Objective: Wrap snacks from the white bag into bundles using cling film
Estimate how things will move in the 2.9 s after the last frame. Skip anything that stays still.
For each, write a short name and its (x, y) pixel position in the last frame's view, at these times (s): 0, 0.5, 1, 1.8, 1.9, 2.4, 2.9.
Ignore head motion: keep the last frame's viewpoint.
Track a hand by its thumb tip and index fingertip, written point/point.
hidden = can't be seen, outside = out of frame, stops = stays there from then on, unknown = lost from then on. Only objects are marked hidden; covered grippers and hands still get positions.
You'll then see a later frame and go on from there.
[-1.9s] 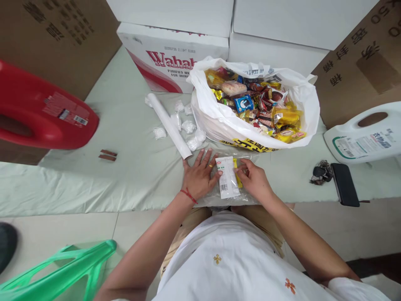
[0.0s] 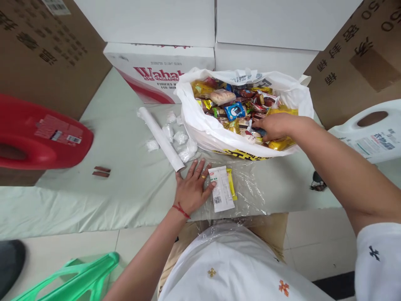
green-edged cracker packet: hidden hidden hidden (263, 117) (268, 111) (248, 180) (222, 186)
light blue snack packet: (259, 130) (263, 116) (268, 97) (258, 117) stops
right hand: (266, 141)/(252, 129) (267, 121)/(266, 112) (271, 106)/(272, 94) (267, 118)/(273, 118) (274, 109)/(280, 109) (253, 190)/(251, 184) (222, 209)/(214, 202)

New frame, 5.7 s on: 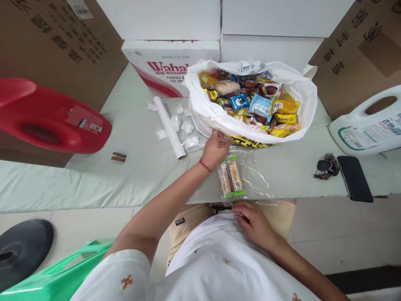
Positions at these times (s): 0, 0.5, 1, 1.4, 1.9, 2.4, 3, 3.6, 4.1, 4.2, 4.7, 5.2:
green-edged cracker packet: (231, 176) (231, 176) (231, 176) (226, 166) (229, 168) (229, 176) (229, 176) (233, 178) (232, 179) stops
clear cling film sheet: (246, 178) (250, 176) (245, 177) (225, 159) (225, 161) (230, 176) (231, 182) (237, 194) (236, 196) stops
left hand: (228, 144)/(226, 138) (233, 176)/(239, 173) (233, 178)/(240, 172) (230, 179)/(234, 178) (219, 152)/(215, 158) (221, 151)/(219, 155) (210, 151)/(211, 154) (235, 178)/(242, 166) stops
right hand: (237, 215)/(229, 215) (261, 171)/(263, 169) (254, 162)/(255, 165) (228, 167)/(225, 168) (218, 179)/(218, 174) (224, 210)/(219, 207) (262, 213)/(254, 210) (254, 216)/(255, 223) (245, 210)/(248, 204) (245, 209)/(247, 209) (238, 217)/(239, 212) (247, 229)/(251, 229)

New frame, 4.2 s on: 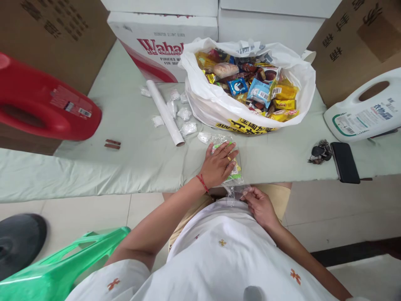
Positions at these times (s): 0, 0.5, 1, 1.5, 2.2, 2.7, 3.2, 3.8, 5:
green-edged cracker packet: (231, 165) (230, 164) (229, 165) (230, 168) (230, 168) (223, 161) stops
clear cling film sheet: (235, 181) (236, 182) (235, 182) (234, 179) (234, 176) (225, 169) (224, 166) stops
left hand: (235, 163)/(239, 153) (235, 163)/(239, 154) (235, 162)/(239, 154) (235, 163)/(240, 155) (235, 163)/(239, 154) (236, 168)/(240, 150) (225, 165)/(230, 147) (220, 161)/(230, 152) (221, 165)/(223, 161)
right hand: (244, 191)/(245, 193) (237, 199)/(237, 196) (246, 209)/(249, 210) (238, 207)/(230, 205) (237, 196)/(228, 198) (227, 172)/(223, 173) (224, 159)/(228, 156) (235, 157)/(234, 159) (216, 143)/(216, 145)

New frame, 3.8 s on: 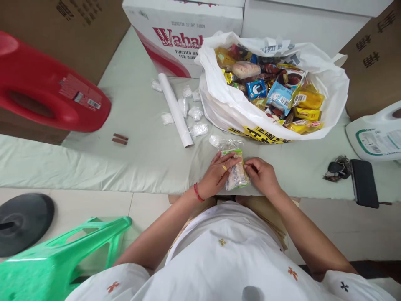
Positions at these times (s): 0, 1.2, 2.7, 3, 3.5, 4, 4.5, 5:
green-edged cracker packet: (235, 170) (235, 172) (235, 174) (238, 172) (234, 173) (234, 172) (227, 175) (229, 168)
clear cling film sheet: (235, 170) (236, 172) (235, 174) (240, 172) (234, 173) (235, 172) (227, 175) (229, 168)
left hand: (230, 169)/(241, 160) (231, 173)/(233, 169) (229, 172)/(236, 162) (229, 172)/(236, 161) (223, 179)/(230, 162) (237, 193)/(243, 178) (234, 190)/(237, 180) (227, 182)/(229, 162)
right hand: (246, 165)/(245, 168) (227, 149)/(227, 150) (241, 195)/(247, 170) (250, 182)/(253, 159) (249, 176)/(247, 155) (252, 168)/(246, 155) (228, 169)/(220, 165) (263, 171)/(253, 144)

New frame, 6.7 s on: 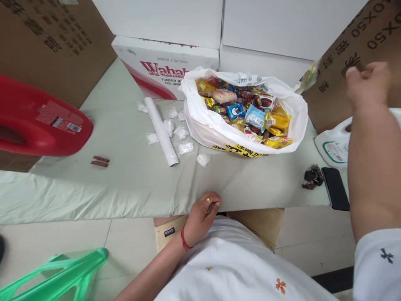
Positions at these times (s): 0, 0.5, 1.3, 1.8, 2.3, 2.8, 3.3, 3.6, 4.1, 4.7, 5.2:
crumpled piece of cling film: (203, 160) (203, 160) (216, 178) (227, 190) (229, 194) (240, 196) (242, 189) (247, 199) (244, 189) (241, 178) (232, 179)
left hand: (218, 201)/(222, 206) (178, 179)/(181, 177) (215, 179)/(210, 175) (223, 197)/(219, 183) (222, 196)/(219, 186) (228, 200)/(224, 204) (231, 199)/(226, 196) (224, 221)/(221, 221) (219, 202)/(214, 203) (241, 197)/(234, 201) (232, 180)/(228, 189)
right hand: (344, 76)/(341, 84) (279, 193)/(278, 189) (250, 196)/(247, 190) (238, 181)/(236, 186) (239, 181)/(237, 186) (251, 174)/(250, 178) (265, 170)/(264, 176) (269, 167)/(268, 173) (276, 165)/(275, 171) (249, 160)/(248, 165) (237, 182)/(236, 185)

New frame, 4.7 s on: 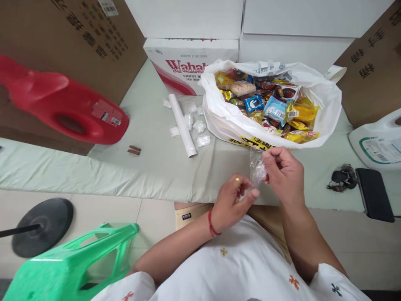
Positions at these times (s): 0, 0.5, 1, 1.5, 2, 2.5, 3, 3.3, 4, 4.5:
crumpled piece of cling film: (257, 170) (247, 171) (242, 183) (234, 177) (231, 171) (224, 173) (223, 174) (227, 179) (232, 185) (242, 202)
left hand: (256, 188)/(248, 193) (246, 171)/(243, 181) (229, 172)/(233, 186) (228, 187)/(227, 193) (224, 180)/(230, 192) (232, 191)/(233, 193) (231, 194)/(229, 203) (229, 194)/(232, 199) (228, 171)/(222, 181) (235, 182)/(233, 199)
right hand: (266, 151)/(265, 157) (252, 174)/(251, 178) (250, 170)/(250, 176) (245, 165)/(242, 169) (245, 183)/(245, 188) (245, 197)/(246, 193) (240, 193)/(243, 194) (249, 187)/(251, 192) (259, 203)/(258, 207) (243, 182)/(240, 180)

